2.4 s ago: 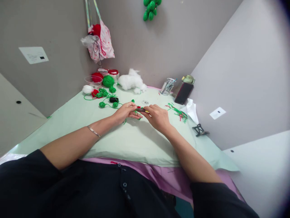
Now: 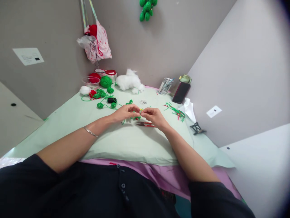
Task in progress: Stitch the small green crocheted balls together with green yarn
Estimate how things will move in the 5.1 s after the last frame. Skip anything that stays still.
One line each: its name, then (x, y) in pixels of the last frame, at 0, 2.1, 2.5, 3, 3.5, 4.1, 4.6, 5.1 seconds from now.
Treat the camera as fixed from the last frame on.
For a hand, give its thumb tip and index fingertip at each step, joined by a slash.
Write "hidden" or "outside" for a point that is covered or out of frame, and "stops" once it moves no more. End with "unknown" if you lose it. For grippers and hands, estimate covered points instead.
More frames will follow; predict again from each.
black thread spool: (112, 100) (109, 90) (136, 106) (137, 107) (140, 109) (131, 97) (132, 98) (135, 102)
left hand: (140, 115)/(141, 112) (107, 88)/(107, 88) (137, 100)/(134, 106) (136, 101)/(134, 106) (140, 104)/(137, 109) (129, 93)/(129, 98) (131, 93)/(131, 98) (134, 99)/(134, 103)
right hand: (140, 114)/(141, 116) (159, 101)/(159, 106) (144, 109)/(143, 103) (141, 113)/(141, 111) (146, 107)/(144, 106) (178, 109)/(177, 108) (187, 100)/(188, 98) (168, 102)/(166, 103)

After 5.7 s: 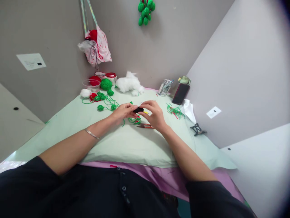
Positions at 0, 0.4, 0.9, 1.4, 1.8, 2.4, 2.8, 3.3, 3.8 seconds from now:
black thread spool: (138, 110) (136, 107) (134, 105) (129, 99) (123, 101) (130, 107) (132, 106) (128, 103) (127, 105)
left hand: (139, 106)/(135, 110) (135, 104)/(135, 107) (134, 103)/(131, 105) (129, 101)/(129, 98) (126, 97)/(127, 98) (133, 104)/(137, 105) (134, 104)/(136, 105) (131, 103)/(131, 100) (132, 104)/(135, 103)
right hand: (140, 110)/(140, 108) (150, 103)/(149, 105) (170, 97)/(169, 98) (176, 97)/(175, 98) (180, 94)/(181, 99) (156, 102)/(156, 94) (160, 99)/(158, 103) (168, 95)/(165, 99) (178, 92)/(176, 96)

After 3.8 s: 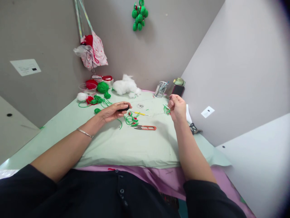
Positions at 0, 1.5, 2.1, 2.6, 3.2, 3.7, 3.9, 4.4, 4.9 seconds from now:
red thread snips: (146, 128) (146, 128) (146, 128) (144, 126) (146, 113) (138, 113) (143, 112) (147, 109) (149, 129)
black thread spool: (124, 108) (120, 104) (127, 115) (119, 105) (123, 108) (127, 111) (126, 109) (119, 103) (93, 111)
left hand: (128, 106)/(131, 106) (125, 99)/(127, 101) (134, 115)/(134, 117) (124, 97)/(124, 104) (129, 102)/(128, 108) (132, 105)/(126, 107) (131, 103)/(124, 105) (124, 98)/(118, 99) (106, 97)/(103, 95)
right hand: (172, 93)/(170, 98) (143, 113)/(141, 103) (156, 103)/(154, 105) (148, 129)/(146, 128) (147, 114)/(145, 115) (137, 115)/(137, 113) (139, 114)/(140, 112) (144, 111)/(144, 111) (134, 120)/(130, 122)

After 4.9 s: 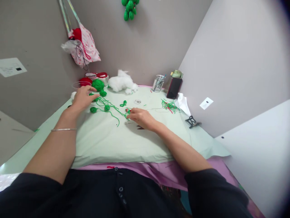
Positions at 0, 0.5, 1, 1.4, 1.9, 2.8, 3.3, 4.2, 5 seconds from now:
black thread spool: (86, 110) (44, 124) (76, 107) (87, 101) (100, 95) stops
length of black thread: (154, 109) (154, 108) (154, 109) (151, 109) (131, 106) (137, 106) (143, 109) (144, 109) (133, 109)
left hand: (100, 95)/(97, 93) (59, 95)/(57, 86) (81, 108)/(86, 107) (109, 101)/(110, 99) (128, 103)/(130, 104) (119, 92)/(117, 93) (127, 99)/(126, 101) (135, 107)/(135, 108) (132, 104)/(128, 104)
right hand: (131, 117)/(127, 119) (132, 111)/(129, 113) (135, 110)/(133, 111) (128, 121)/(128, 123) (132, 109)/(132, 109) (157, 112)/(156, 113) (153, 103)/(152, 104) (148, 99)/(149, 100) (133, 115)/(135, 115)

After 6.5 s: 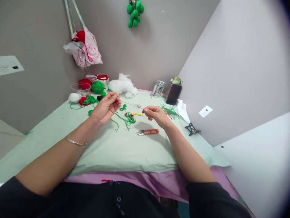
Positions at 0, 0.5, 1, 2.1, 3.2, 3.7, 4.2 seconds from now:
length of black thread: (131, 104) (132, 97) (128, 110) (138, 113) (132, 107) (132, 104) (136, 109)
left hand: (119, 94)/(116, 96) (93, 84)/(92, 83) (98, 88)/(97, 87) (141, 118)/(142, 112) (130, 103)/(131, 107) (125, 98)/(126, 101) (131, 106)/(132, 110)
right hand: (145, 109)/(143, 113) (155, 103)/(153, 106) (151, 108)/(152, 112) (138, 114)/(139, 119) (135, 112)/(133, 112) (141, 107)/(138, 107) (140, 107)/(137, 102)

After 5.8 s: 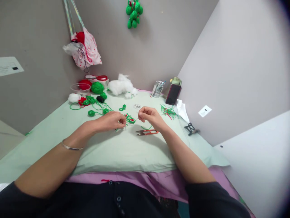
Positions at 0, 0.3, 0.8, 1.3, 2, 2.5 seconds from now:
length of black thread: (139, 116) (132, 118) (134, 115) (137, 113) (134, 112) (137, 112)
sewing needle: (126, 126) (129, 121) (133, 115) (134, 113) (133, 112) (135, 112)
left hand: (123, 125)/(122, 127) (128, 122)/(126, 124) (134, 112)/(132, 113) (134, 112)/(133, 109) (135, 112)/(133, 114) (135, 113)/(135, 112)
right hand: (138, 114)/(139, 117) (132, 119)/(132, 120) (134, 115)/(134, 118) (138, 111)/(136, 107) (134, 114)/(135, 115) (138, 111)/(139, 114)

